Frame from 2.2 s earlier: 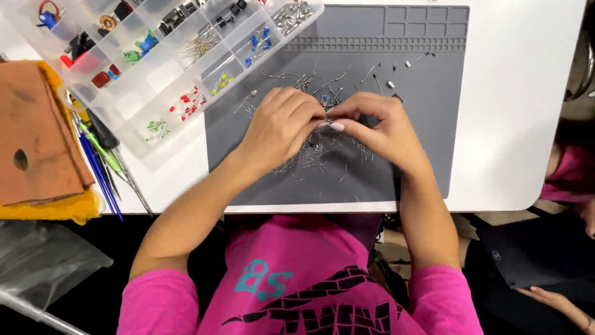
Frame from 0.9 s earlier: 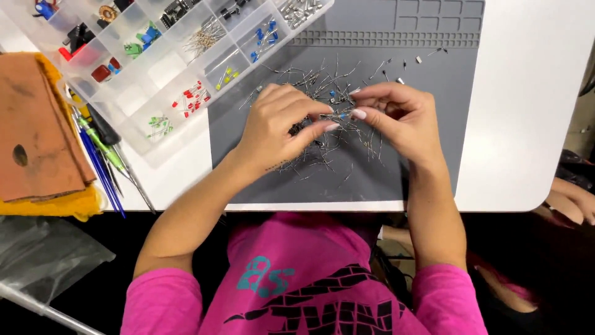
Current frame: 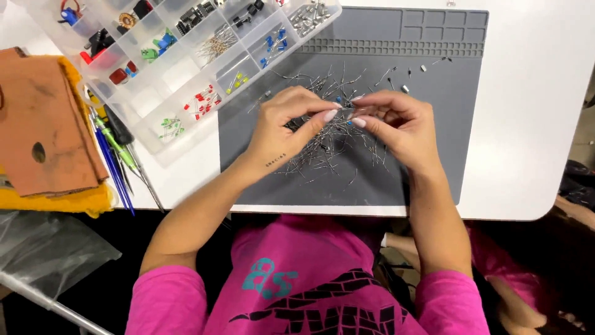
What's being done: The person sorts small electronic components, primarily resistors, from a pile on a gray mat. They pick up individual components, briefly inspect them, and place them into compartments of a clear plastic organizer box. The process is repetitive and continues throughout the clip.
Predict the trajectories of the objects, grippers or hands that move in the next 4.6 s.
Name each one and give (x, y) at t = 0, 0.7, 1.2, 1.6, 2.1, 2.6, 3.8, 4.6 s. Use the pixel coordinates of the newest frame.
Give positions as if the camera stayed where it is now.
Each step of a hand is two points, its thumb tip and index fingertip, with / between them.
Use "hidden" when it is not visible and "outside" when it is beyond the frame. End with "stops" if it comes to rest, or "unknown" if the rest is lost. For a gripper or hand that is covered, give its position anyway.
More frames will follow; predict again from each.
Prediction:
small resistor with wire leads: (343, 109) (154, 62) hidden hidden hidden hidden hidden hidden
small resistor with wire leads: hidden hidden (343, 120) (341, 121) (337, 127) (338, 130) (334, 131) (266, 86)
left hand: (330, 109)/(339, 104) (153, 62)/(156, 65) (324, 135)/(317, 105) (334, 129)/(336, 126) (335, 131)/(335, 128) (337, 132)/(335, 129) (330, 127)/(334, 134) (266, 95)/(268, 94)
right hand: (355, 124)/(358, 103) (364, 120)/(363, 105) (341, 125)/(345, 111) (342, 121)/(345, 110) (339, 128)/(341, 123) (339, 126)/(341, 127) (335, 127)/(338, 127) (402, 84)/(401, 90)

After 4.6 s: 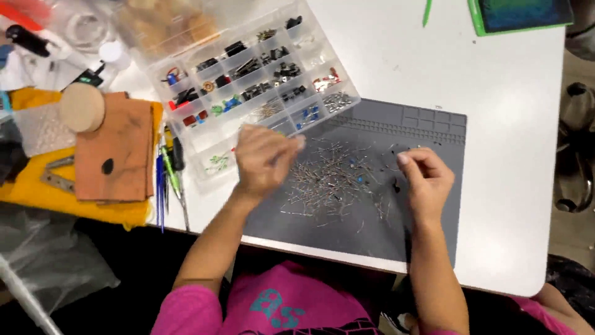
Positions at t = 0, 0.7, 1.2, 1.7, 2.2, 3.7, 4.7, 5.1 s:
small resistor with wire leads: (303, 139) (233, 125) hidden hidden hidden hidden hidden hidden
small resistor with wire leads: hidden hidden hidden hidden (365, 174) (356, 170) stops
left hand: (302, 145)/(304, 144) (231, 127)/(230, 121) (256, 110)/(255, 110) (362, 175)/(362, 167) (358, 174)/(360, 170) (347, 161)/(350, 166) (341, 158)/(341, 156) (351, 170)/(353, 167)
right hand: (401, 154)/(400, 158) (456, 141)/(440, 151) (386, 168)/(393, 159) (371, 174)/(376, 175) (369, 175)/(368, 173) (364, 177)/(366, 172) (363, 175)/(365, 170) (359, 171)/(359, 170)

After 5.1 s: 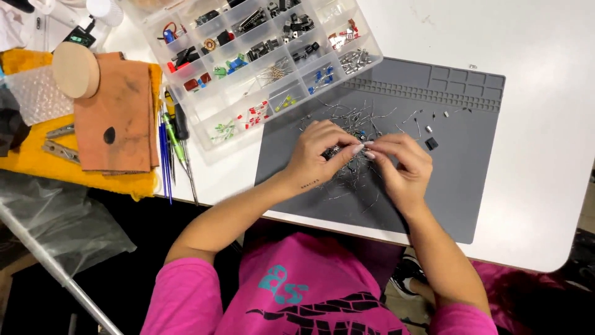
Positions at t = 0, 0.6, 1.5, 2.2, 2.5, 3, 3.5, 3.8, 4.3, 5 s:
small resistor with wire leads: (364, 146) (382, 144) (364, 151) hidden hidden hidden hidden hidden hidden hidden
left hand: (359, 147)/(362, 144) (324, 115)/(327, 115) (362, 156)/(363, 149) (259, 83)/(250, 75) (284, 94)/(273, 76) (319, 109)/(322, 92) (342, 118)/(336, 115) (361, 128)/(359, 126) (365, 145)/(370, 135) (360, 138)/(364, 135)
right hand: (368, 148)/(368, 146) (383, 142)/(385, 145) (360, 154)/(360, 150) (403, 129)/(393, 128) (403, 129)/(391, 132) (383, 132)/(374, 136) (377, 133)/(371, 137) (370, 139)/(378, 120) (374, 141)/(372, 139) (379, 139)/(380, 134)

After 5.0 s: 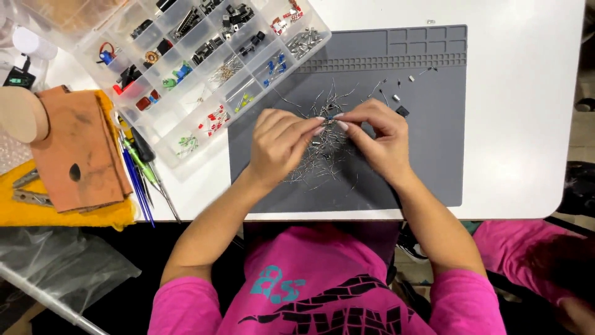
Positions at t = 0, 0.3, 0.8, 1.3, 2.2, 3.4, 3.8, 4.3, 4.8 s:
small resistor with wire leads: (329, 120) (344, 111) (326, 129) (326, 136) (177, 91) hidden hidden hidden hidden
left hand: (319, 125)/(322, 121) (333, 139)/(331, 117) (321, 131)/(324, 128) (325, 135)/(327, 136) (175, 93)/(176, 93) (313, 132)/(310, 132) (316, 134)/(316, 135) (322, 140)/(322, 131) (316, 142)/(316, 144)
right hand: (340, 121)/(339, 116) (355, 114)/(353, 109) (324, 139)/(328, 115) (332, 135)/(330, 139) (375, 105)/(377, 108) (323, 137)/(321, 132) (325, 138)/(324, 138) (330, 137)/(329, 143) (328, 137)/(329, 146)

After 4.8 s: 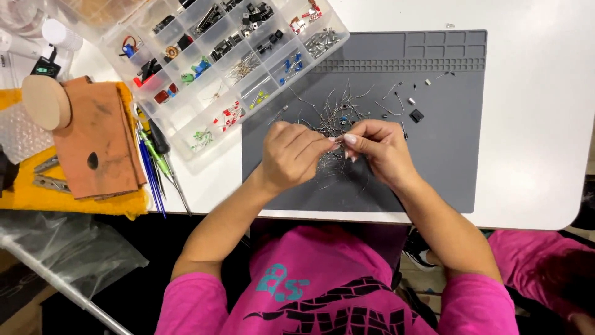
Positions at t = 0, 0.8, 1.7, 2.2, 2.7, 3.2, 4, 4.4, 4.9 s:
small resistor with wire leads: (339, 140) (341, 141) (339, 135) (208, 90) hidden hidden hidden hidden hidden
left hand: (333, 140)/(333, 142) (340, 140)/(335, 145) (333, 138)/(333, 137) (209, 95)/(204, 96) (310, 102)/(304, 97) (344, 105)/(341, 102) (343, 127)/(348, 123) (347, 128)/(348, 130) (344, 130)/(349, 131)
right hand: (344, 136)/(344, 145) (344, 136)/(344, 147) (348, 135)/(347, 143) (373, 110)/(368, 112) (399, 91)/(387, 95) (379, 100)/(373, 103) (350, 128)/(349, 128) (356, 125)/(354, 129) (349, 134)/(350, 130)

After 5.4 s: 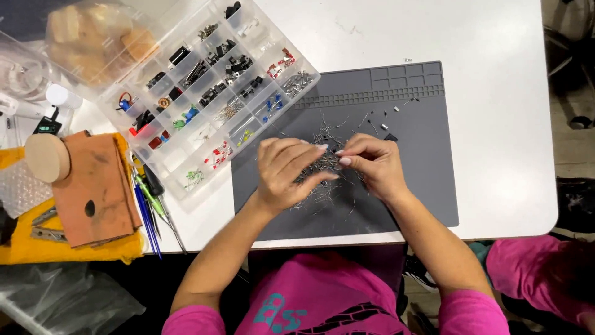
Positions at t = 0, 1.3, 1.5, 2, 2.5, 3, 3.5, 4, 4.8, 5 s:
small resistor with wire leads: (337, 155) (195, 135) (206, 130) hidden hidden hidden hidden hidden hidden hidden
left hand: (335, 170)/(327, 150) (197, 136)/(193, 135) (205, 136)/(200, 134) (316, 148)/(308, 140) (317, 153)/(307, 139) (321, 153)/(314, 151) (322, 158)/(319, 156) (335, 168)/(324, 150) (323, 156)/(327, 153) (321, 156)/(324, 155)
right hand: (340, 157)/(342, 155) (356, 138)/(356, 141) (360, 130)/(359, 137) (345, 136)/(341, 127) (340, 138)/(337, 132) (333, 143)/(331, 137) (333, 150)/(331, 148) (339, 146)/(337, 144) (330, 156)/(330, 154) (328, 159)/(329, 152)

